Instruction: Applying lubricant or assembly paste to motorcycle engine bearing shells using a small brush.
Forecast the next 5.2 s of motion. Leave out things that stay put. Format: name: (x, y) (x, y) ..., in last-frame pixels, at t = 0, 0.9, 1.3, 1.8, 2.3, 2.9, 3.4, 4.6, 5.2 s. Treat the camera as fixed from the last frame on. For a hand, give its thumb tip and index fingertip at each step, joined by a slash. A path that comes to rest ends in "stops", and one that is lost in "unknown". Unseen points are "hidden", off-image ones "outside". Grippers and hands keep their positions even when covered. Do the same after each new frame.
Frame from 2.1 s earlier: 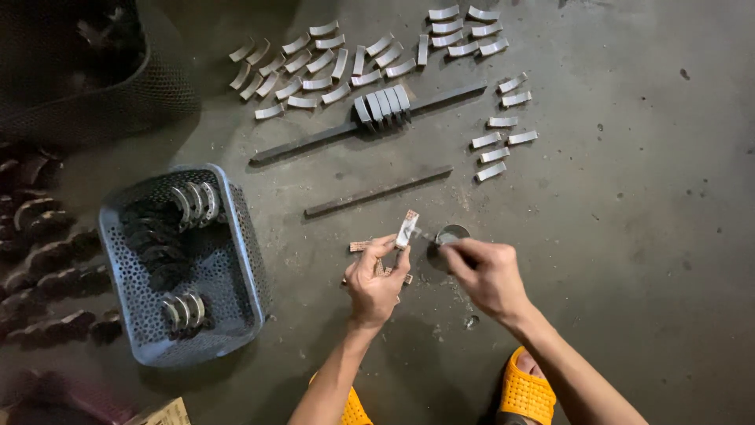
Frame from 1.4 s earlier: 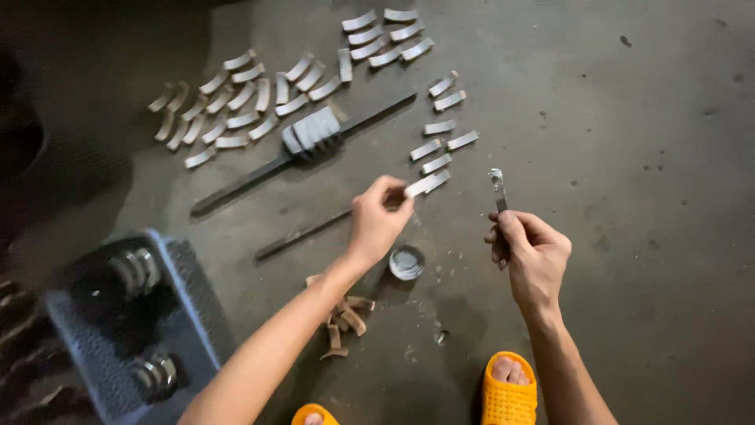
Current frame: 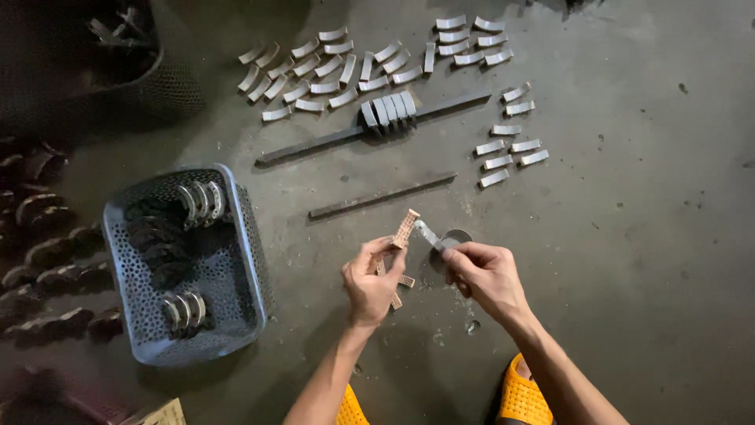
thin metal paste applicator: (436, 243) (449, 235) (438, 217) (442, 207) (442, 240) (461, 226) (443, 251) (457, 234) (446, 246)
curved bearing shell: (406, 229) (425, 230) (420, 257) (426, 241) (413, 233) (433, 231) (518, 124) (528, 120) (528, 120)
curved bearing shell: hidden hidden hidden hidden hidden hidden hidden (351, 251) (389, 240)
left hand: (405, 253)/(394, 241) (419, 257)/(411, 250) (408, 246)/(416, 233) (424, 255)/(416, 249) (413, 249)/(402, 245) (425, 251)/(417, 248) (504, 134)/(504, 126) (343, 255)/(347, 243) (396, 273)/(383, 254)
right hand: (447, 254)/(442, 266) (459, 238)/(454, 246) (444, 239)/(442, 226) (444, 229)/(444, 224) (453, 249)/(452, 260) (473, 238)/(466, 247) (445, 258)/(438, 259) (463, 247)/(465, 243) (458, 261)/(447, 264)

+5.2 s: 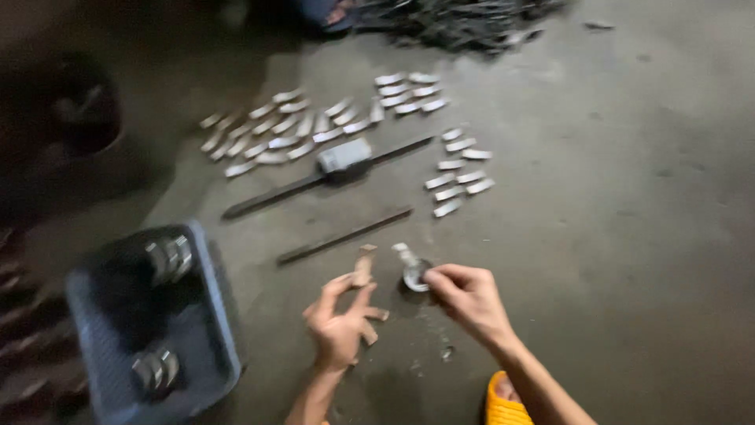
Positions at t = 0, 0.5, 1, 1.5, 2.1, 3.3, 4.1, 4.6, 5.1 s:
thin metal paste applicator: (416, 266) (404, 270) (411, 261) (423, 237) (397, 238) (407, 263) (441, 246) (518, 224) (479, 246)
curved bearing shell: (363, 266) (380, 264) (386, 268) (384, 284) (389, 274) (375, 260) (387, 258) (465, 199) (481, 196)
left hand: (372, 296)/(359, 279) (386, 284)/(373, 286) (391, 287)/(380, 287) (373, 281)/(375, 268) (391, 288)/(381, 282) (375, 281)/(366, 281) (386, 280)/(377, 271) (453, 208)/(453, 199) (394, 244)/(372, 260)
right hand: (429, 278)/(420, 282) (416, 279)/(420, 294) (422, 270)/(419, 282) (426, 259)/(425, 252) (399, 260)/(402, 254) (421, 270)/(421, 277) (449, 253)/(445, 264) (521, 233)/(510, 237) (480, 262)/(487, 248)

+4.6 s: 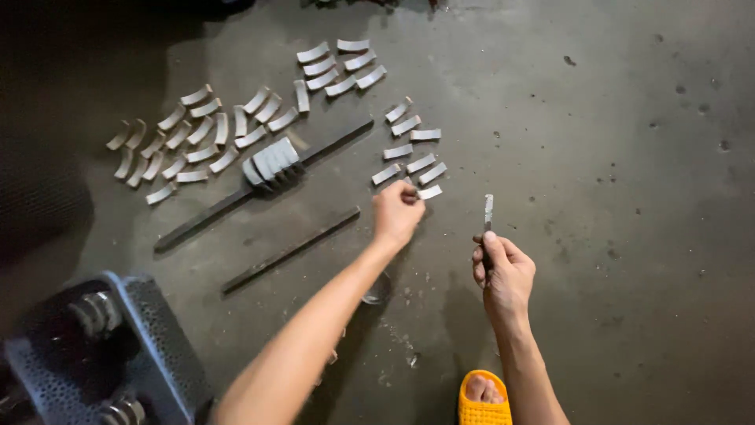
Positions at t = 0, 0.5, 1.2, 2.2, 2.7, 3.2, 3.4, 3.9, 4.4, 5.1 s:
thin metal paste applicator: (487, 222) (447, 249) (411, 282) (399, 294) (372, 304) (352, 310) (352, 314) (375, 277) (323, 294) (345, 304)
curved bearing shell: hidden hidden (295, 336) (299, 344) (302, 322) (304, 327) (301, 324) (313, 320) (329, 337) (308, 311)
left hand: (419, 203)/(418, 193) (349, 262)/(329, 280) (397, 287)/(380, 260) (296, 353)/(294, 334) (305, 333)/(298, 325) (320, 338)/(305, 344) (318, 335)/(304, 343) (318, 334)/(305, 325) (326, 324)/(334, 294) (322, 325)/(306, 329)
right hand: (491, 233)/(479, 239) (449, 268)/(456, 249) (421, 287)/(428, 296) (412, 303)/(415, 296) (387, 316)/(378, 323) (367, 322)/(368, 335) (368, 322)/(360, 328) (389, 291)/(383, 291) (338, 320)/(336, 306) (360, 315)/(360, 328)

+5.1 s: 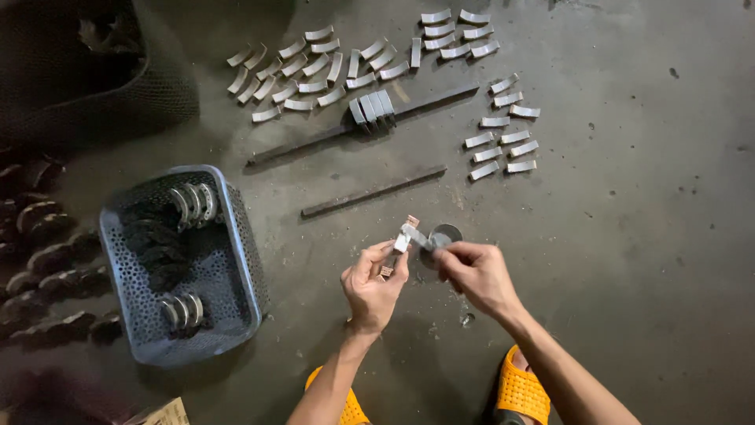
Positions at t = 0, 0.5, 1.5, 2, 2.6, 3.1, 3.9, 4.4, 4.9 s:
thin metal paste applicator: (426, 243) (440, 237) (438, 244) (453, 228) (448, 229) (438, 231) (425, 247) (434, 240) (414, 221)
curved bearing shell: (406, 234) (415, 236) (547, 127) stops
curved bearing shell: (394, 274) (394, 274) (394, 274) (394, 274) (376, 257) (362, 251) (404, 236) (407, 245) (422, 265)
left hand: (408, 254)/(395, 254) (412, 257)/(403, 257) (505, 136)/(508, 125) (369, 263)/(372, 251) (373, 250)/(374, 236) (359, 243)/(364, 232) (411, 257)/(394, 259) (414, 263)/(399, 265) (408, 255)/(411, 241)
right hand: (439, 256)/(436, 267) (451, 248)/(445, 252) (447, 259)/(442, 258) (461, 244)/(458, 240) (459, 246)/(454, 244) (450, 246)/(443, 244) (438, 259)/(436, 271) (447, 248)/(439, 257) (430, 242)/(424, 231)

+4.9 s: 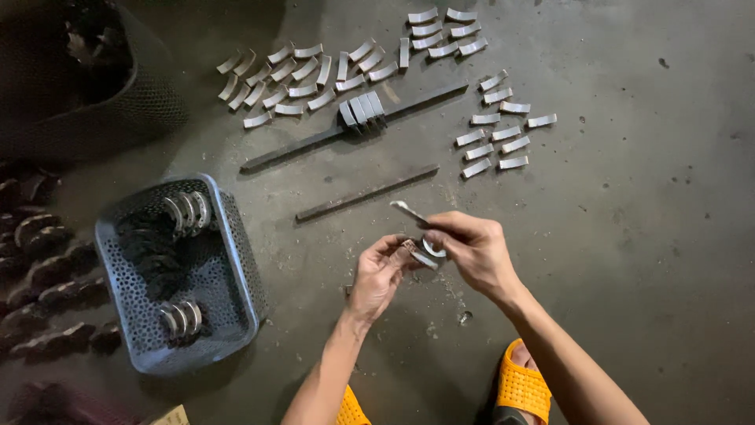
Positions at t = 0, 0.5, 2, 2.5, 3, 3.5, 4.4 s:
thin metal paste applicator: (415, 215) (420, 213) (484, 212) (476, 213) (442, 225) (442, 232) (419, 248)
curved bearing shell: (423, 259) (415, 251) (434, 224) (454, 189) stops
curved bearing shell: hidden hidden hidden hidden hidden (372, 278) (397, 242)
left hand: (410, 249)/(412, 236) (417, 256)/(402, 223) (427, 243)/(420, 235) (406, 210)/(406, 208) (377, 278)/(380, 281) (371, 285)/(376, 277) (406, 260)/(389, 258)
right hand: (431, 235)/(425, 225) (428, 235)/(428, 225) (494, 227)/(486, 231) (485, 226)/(477, 233) (456, 238)/(450, 238) (455, 240)/(452, 235) (431, 258)/(435, 277)

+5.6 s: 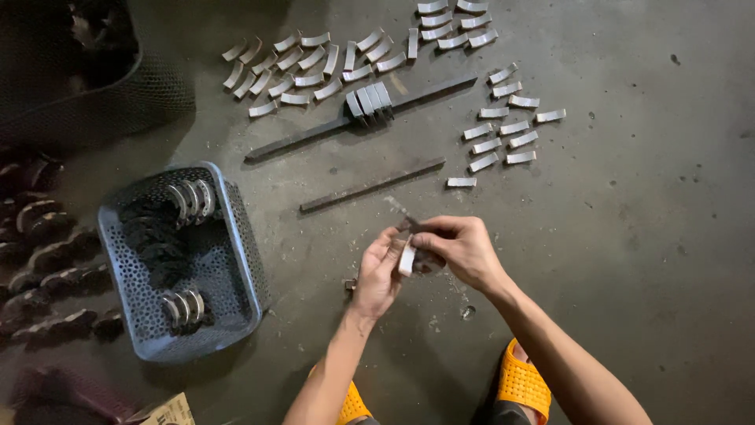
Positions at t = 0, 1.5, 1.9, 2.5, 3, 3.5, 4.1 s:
thin metal paste applicator: (408, 218) (432, 230) (516, 203) (470, 236) (390, 269) (385, 258) (438, 257)
curved bearing shell: (407, 259) (408, 229) (419, 204) (499, 181) stops
left hand: (395, 241)/(406, 230) (407, 248)/(398, 247) (411, 224)/(403, 213) (472, 246)/(480, 244) (397, 268)/(408, 267) (388, 260)/(401, 262) (440, 260)/(439, 256)
right hand: (412, 244)/(415, 230) (444, 241)/(441, 253) (520, 214)/(511, 218) (485, 257)/(483, 235) unknown

